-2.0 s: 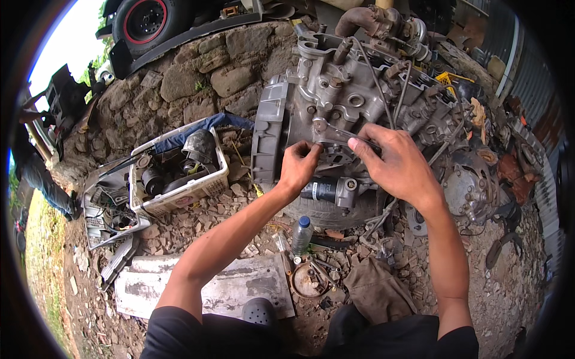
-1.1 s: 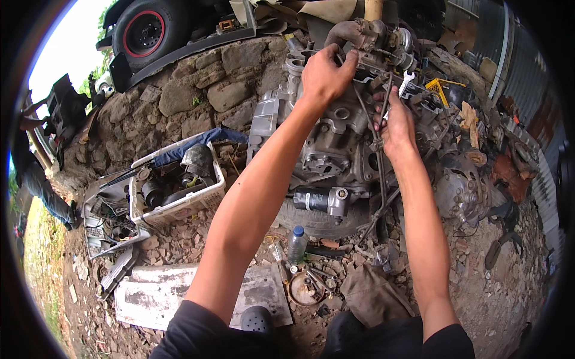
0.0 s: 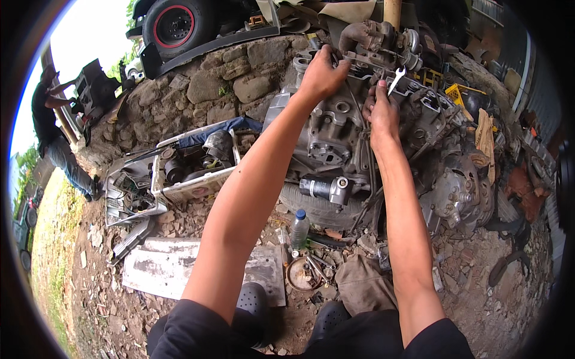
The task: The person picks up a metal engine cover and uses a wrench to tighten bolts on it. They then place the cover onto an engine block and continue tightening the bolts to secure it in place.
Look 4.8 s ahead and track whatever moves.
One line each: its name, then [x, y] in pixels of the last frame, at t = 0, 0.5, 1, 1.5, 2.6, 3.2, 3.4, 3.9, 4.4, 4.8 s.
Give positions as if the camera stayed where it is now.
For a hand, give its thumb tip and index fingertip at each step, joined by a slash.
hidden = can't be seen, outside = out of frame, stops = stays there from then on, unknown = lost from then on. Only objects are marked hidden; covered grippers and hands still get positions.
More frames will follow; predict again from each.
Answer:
grey metal valve cover with yellow cap: [132, 241] [132, 241] [132, 241] [132, 241] [140, 241] [141, 240] [139, 240] [123, 233] [126, 231] [147, 200]
silver open-end wrench: [394, 85] [406, 83] [218, 178] [172, 232] [185, 260] [183, 262] [180, 262] [183, 261] [197, 201] [153, 166]
left hand: [348, 63]/[333, 56] [270, 139]/[253, 114] [164, 208]/[152, 200] [145, 269]/[138, 266] [120, 247]/[129, 253] [120, 241]/[128, 248] [113, 246]/[123, 250] [96, 227]/[103, 233] [93, 218]/[102, 216] [102, 174]/[116, 170]
right hand: [382, 79]/[369, 92] [391, 79]/[380, 85] [216, 182]/[221, 178] [166, 237]/[172, 233] [186, 263]/[182, 259] [183, 264]/[181, 260] [181, 264]/[179, 261] [183, 264]/[182, 260] [190, 203]/[195, 212] [144, 176]/[152, 178]

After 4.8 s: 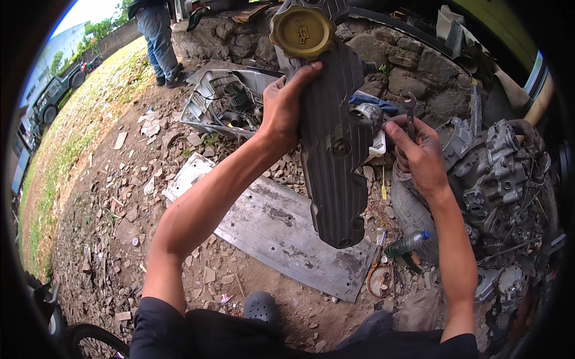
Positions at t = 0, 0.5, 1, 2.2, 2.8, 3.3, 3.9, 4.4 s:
grey metal valve cover with yellow cap: [332, 139] [393, 162] [387, 212] [374, 209] [371, 209] [375, 214] [379, 220] [376, 215]
silver open-end wrench: [411, 126] [444, 157] [424, 210] [416, 210] [403, 223] [421, 203] [439, 195] [427, 228]
left hand: [315, 65]/[323, 75] [385, 99]/[381, 99] [355, 177]/[364, 167] [330, 183]/[342, 169] [336, 190]/[346, 174] [337, 189]/[345, 177] [334, 194]/[345, 168] [329, 193]/[339, 167]
right hand: [389, 124]/[386, 130] [447, 161]/[445, 163] [416, 217]/[414, 211] [410, 219]/[411, 210] [402, 229]/[403, 217] [413, 209]/[416, 204] [420, 204]/[430, 201] [425, 232]/[434, 223]

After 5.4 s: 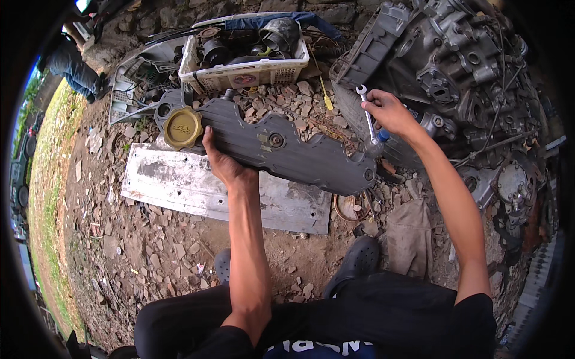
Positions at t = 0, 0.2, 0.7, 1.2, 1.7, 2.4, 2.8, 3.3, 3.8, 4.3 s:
grey metal valve cover with yellow cap: [268, 145] [268, 157] [273, 165] [269, 165] [287, 164] [270, 153] [263, 147] [240, 144] [217, 145] [217, 148]
silver open-end wrench: [368, 117] [367, 167] [367, 190] hidden hidden hidden hidden hidden hidden hidden
silver combination wrench: hidden hidden hidden hidden hidden hidden hidden [333, 206] [265, 126] [264, 132]
left hand: [206, 130]/[218, 116] [213, 133]/[223, 124] [221, 141]/[231, 129] [216, 143]/[227, 130] [228, 139]/[244, 124] [188, 149]/[204, 124] [182, 151]/[199, 124] [163, 153]/[179, 127] [146, 162]/[161, 135] [150, 161]/[166, 135]
right hand: [362, 105]/[365, 109] [362, 162]/[366, 163] [367, 183]/[366, 178] [366, 201]/[357, 189] [362, 196]/[358, 187] [375, 193]/[368, 188] [379, 192]/[372, 187] [344, 202]/[334, 201] [294, 117]/[283, 117] [288, 123]/[278, 124]

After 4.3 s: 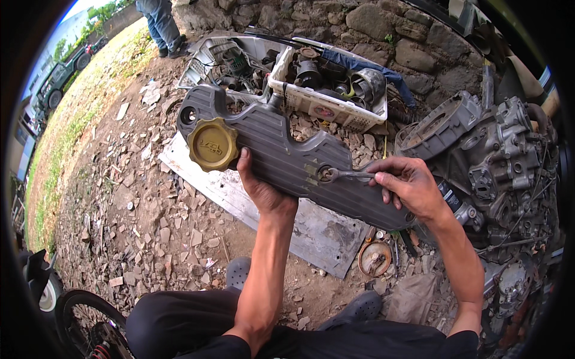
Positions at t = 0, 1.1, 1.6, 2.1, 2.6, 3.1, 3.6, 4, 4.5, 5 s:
grey metal valve cover with yellow cap: [307, 169] [324, 168] [323, 138] [386, 147] [385, 194] [401, 222] [394, 223] [393, 221] [390, 211] [364, 157]
silver combination wrench: [354, 174] [367, 163] [365, 172] hidden hidden hidden hidden hidden hidden hidden
left hand: [242, 148]/[258, 131] [272, 146]/[285, 132] [343, 157]/[332, 151] [370, 182]/[347, 180] [373, 225]/[358, 212] [374, 244]/[369, 229] [369, 245]/[368, 233] [375, 247]/[372, 235] [382, 240]/[372, 230] [360, 185]/[348, 179]
right hand: [378, 176]/[368, 172] [381, 148]/[377, 140] [361, 182]/[365, 162] [356, 221]/[357, 211] [343, 228]/[345, 211] [374, 211]/[377, 192] [384, 189]/[386, 173] [383, 182]/[383, 169] [392, 187]/[392, 177] [368, 198]/[370, 186]

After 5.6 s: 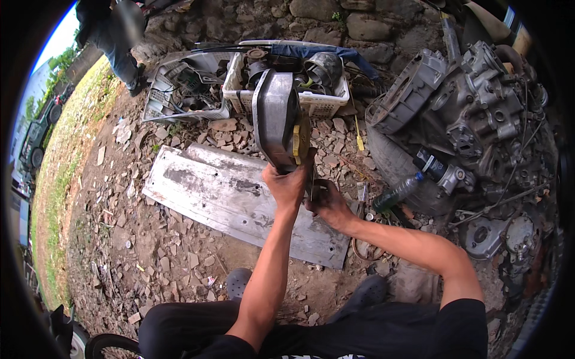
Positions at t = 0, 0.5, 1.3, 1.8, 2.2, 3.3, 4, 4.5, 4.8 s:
grey metal valve cover with yellow cap: [284, 135] [281, 135] [333, 134] [372, 167] [375, 183] [287, 166] [289, 55] hidden hidden
silver combination wrench: [313, 184] [314, 187] hidden hidden hidden [359, 145] [491, 196] hidden hidden
left hand: [307, 154]/[298, 151] [309, 157]/[304, 158] [337, 171]/[325, 168] [362, 189]/[334, 176] [361, 202]/[343, 190] [249, 151]/[265, 145] [253, 33]/[273, 85] unknown
right hand: [303, 206]/[312, 181] [310, 205]/[308, 190] [341, 151]/[340, 149] [354, 168]/[350, 153] [357, 179]/[348, 158] [349, 144]/[346, 153] [475, 168]/[467, 203] unknown

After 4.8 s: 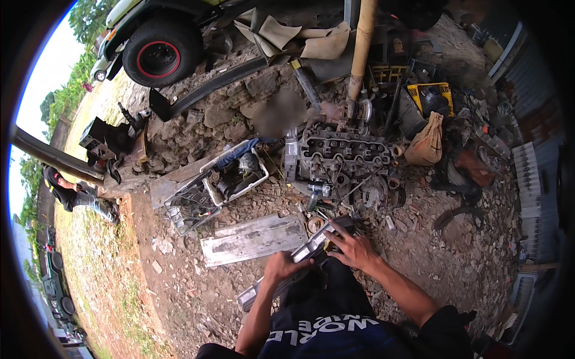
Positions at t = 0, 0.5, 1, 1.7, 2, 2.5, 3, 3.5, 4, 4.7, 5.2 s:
grey metal valve cover with yellow cap: [299, 258] [289, 273] [289, 288] [351, 266] [354, 259] [335, 262] [373, 220] [403, 192] [399, 185] [393, 186] [378, 179]
silver combination wrench: hidden hidden hidden [404, 231] [411, 217] [381, 212] [421, 188] [437, 169] [448, 178] [460, 169] hidden
left hand: [312, 263]/[295, 258] [304, 280]/[281, 276] [304, 294]/[283, 284] [367, 269]/[344, 264] [376, 258]/[355, 252] [346, 245]/[331, 260] [390, 205]/[370, 218] [401, 191]/[382, 196] [385, 192]/[372, 185] [318, 195]/[338, 181] [316, 180]/[325, 176]
right hand: [332, 256]/[325, 233] [329, 263]/[344, 232] [335, 270]/[349, 264] [390, 234]/[398, 231] [399, 216]/[404, 220] [369, 211]/[372, 214] [412, 189]/[416, 190] [428, 170]/[430, 177] [433, 169]/[442, 177] [443, 157]/[450, 171] [428, 146]/[425, 159]

